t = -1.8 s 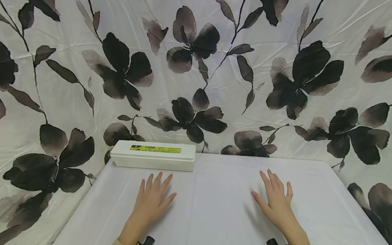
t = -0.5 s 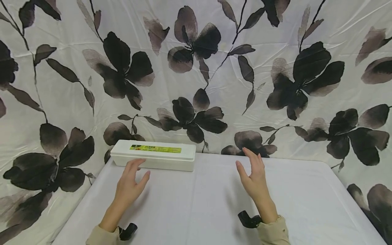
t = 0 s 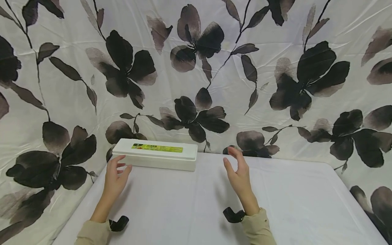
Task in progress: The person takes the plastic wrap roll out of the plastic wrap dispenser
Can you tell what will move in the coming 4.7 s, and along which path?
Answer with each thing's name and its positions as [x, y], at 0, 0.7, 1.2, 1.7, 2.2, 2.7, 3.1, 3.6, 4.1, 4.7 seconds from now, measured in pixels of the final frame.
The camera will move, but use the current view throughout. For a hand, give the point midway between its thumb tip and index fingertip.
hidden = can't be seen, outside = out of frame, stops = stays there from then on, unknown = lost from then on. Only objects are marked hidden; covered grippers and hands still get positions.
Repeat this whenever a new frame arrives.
white plastic wrap dispenser box: [154, 161] [154, 161] [154, 161] [155, 160] [156, 162] [159, 165] [161, 168] [162, 171] [165, 173] [169, 177]
white dispenser lid with green label: [156, 148] [156, 148] [156, 148] [156, 149] [157, 150] [160, 153] [162, 155] [164, 158] [166, 161] [170, 164]
left hand: [124, 160] [108, 157] [110, 154] [110, 155] [112, 157] [113, 160] [114, 163] [114, 165] [115, 168] [117, 171]
right hand: [221, 152] [206, 152] [195, 159] [191, 161] [192, 163] [195, 166] unknown

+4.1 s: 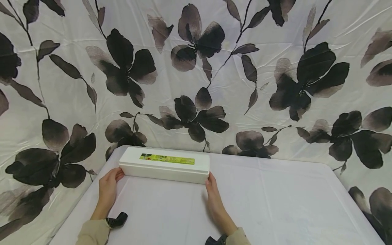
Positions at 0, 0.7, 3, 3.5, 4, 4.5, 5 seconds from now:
white plastic wrap dispenser box: [164, 172] [168, 177] [205, 196] [215, 199] [221, 199] stops
white dispenser lid with green label: [166, 160] [170, 164] [207, 182] [216, 185] [222, 186] stops
left hand: [114, 167] [116, 170] [149, 188] [157, 191] [164, 191] stops

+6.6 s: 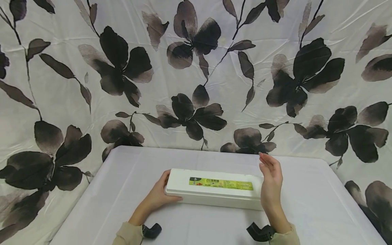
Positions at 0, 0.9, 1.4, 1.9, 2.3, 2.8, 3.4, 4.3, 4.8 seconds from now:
right hand: [257, 158] [223, 157] [210, 166] [200, 182] stops

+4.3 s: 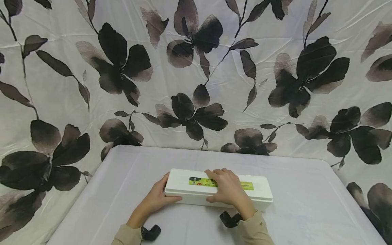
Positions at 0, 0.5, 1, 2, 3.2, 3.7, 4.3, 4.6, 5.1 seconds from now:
white dispenser lid with green label: [219, 184] [220, 183] [220, 181] [220, 178] [229, 176] [235, 179] [244, 183] [251, 184] [265, 190]
right hand: [200, 183] [200, 183] [200, 182] [200, 179] [208, 177] [214, 179] [222, 181] [227, 181] [239, 185]

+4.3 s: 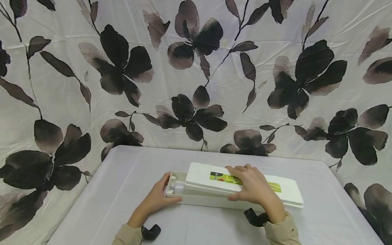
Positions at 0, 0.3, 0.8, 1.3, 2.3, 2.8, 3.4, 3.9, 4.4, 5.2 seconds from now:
white dispenser lid with green label: [243, 183] [250, 185] [264, 190] [280, 194] [306, 195] [315, 198] [324, 202] [331, 205] [336, 209] [340, 213]
right hand: [222, 182] [226, 182] [238, 185] [251, 186] [279, 182] [289, 181] [299, 186] [308, 191] [319, 201] [327, 211]

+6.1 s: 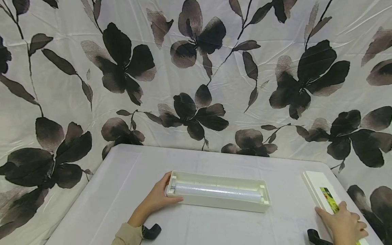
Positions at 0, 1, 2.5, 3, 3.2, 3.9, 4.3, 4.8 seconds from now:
right hand: [324, 208] [323, 201] [327, 190] [320, 184] [316, 181] [302, 174] [297, 171] [287, 167]

